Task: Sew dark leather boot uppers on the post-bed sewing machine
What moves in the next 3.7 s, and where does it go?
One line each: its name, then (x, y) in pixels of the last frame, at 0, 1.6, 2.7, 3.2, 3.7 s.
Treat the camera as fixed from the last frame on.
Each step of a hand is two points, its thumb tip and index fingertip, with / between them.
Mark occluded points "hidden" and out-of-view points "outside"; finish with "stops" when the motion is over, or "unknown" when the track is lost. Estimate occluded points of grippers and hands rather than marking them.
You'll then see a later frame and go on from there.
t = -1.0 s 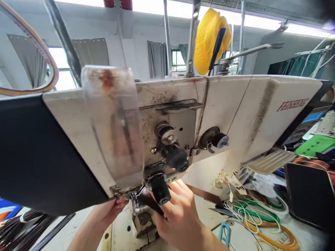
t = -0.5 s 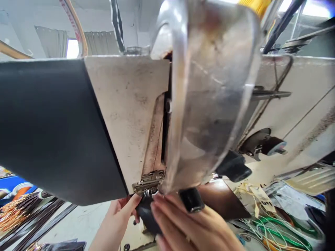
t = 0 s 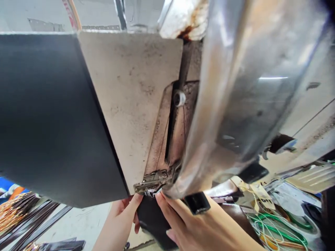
dark leather boot upper: (154, 222) (166, 233) (152, 229) (153, 225) (146, 233)
left hand: (147, 189)/(142, 198) (155, 203)/(158, 232) (150, 211)/(153, 194) (121, 202)/(117, 202) (121, 206)/(127, 222)
right hand: (164, 212)/(160, 201) (173, 214)/(160, 195) (179, 222)/(164, 215) (180, 225)/(158, 212) outside

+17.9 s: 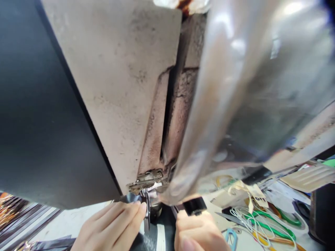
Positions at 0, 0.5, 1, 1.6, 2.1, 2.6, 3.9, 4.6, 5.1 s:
dark leather boot upper: (154, 234) (148, 243) (147, 241) (149, 236) (148, 235) (151, 234) (146, 232) (144, 238) (130, 244)
right hand: (160, 216)/(164, 219) (145, 215)/(146, 219) (153, 213)/(148, 221) (146, 202)/(153, 216) (157, 208)/(141, 200) (156, 211)/(147, 219) (178, 206)/(156, 207) (179, 226)/(165, 233) (147, 247)/(145, 236)

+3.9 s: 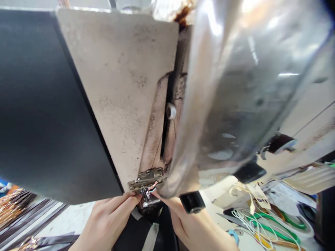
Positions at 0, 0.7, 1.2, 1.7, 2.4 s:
dark leather boot upper: (147, 230) (145, 235) (132, 241) (140, 249) (144, 246)
right hand: (178, 205)/(157, 206) (179, 224)/(165, 231) (148, 244)/(146, 234) (149, 217)/(143, 222) (150, 223)/(148, 214)

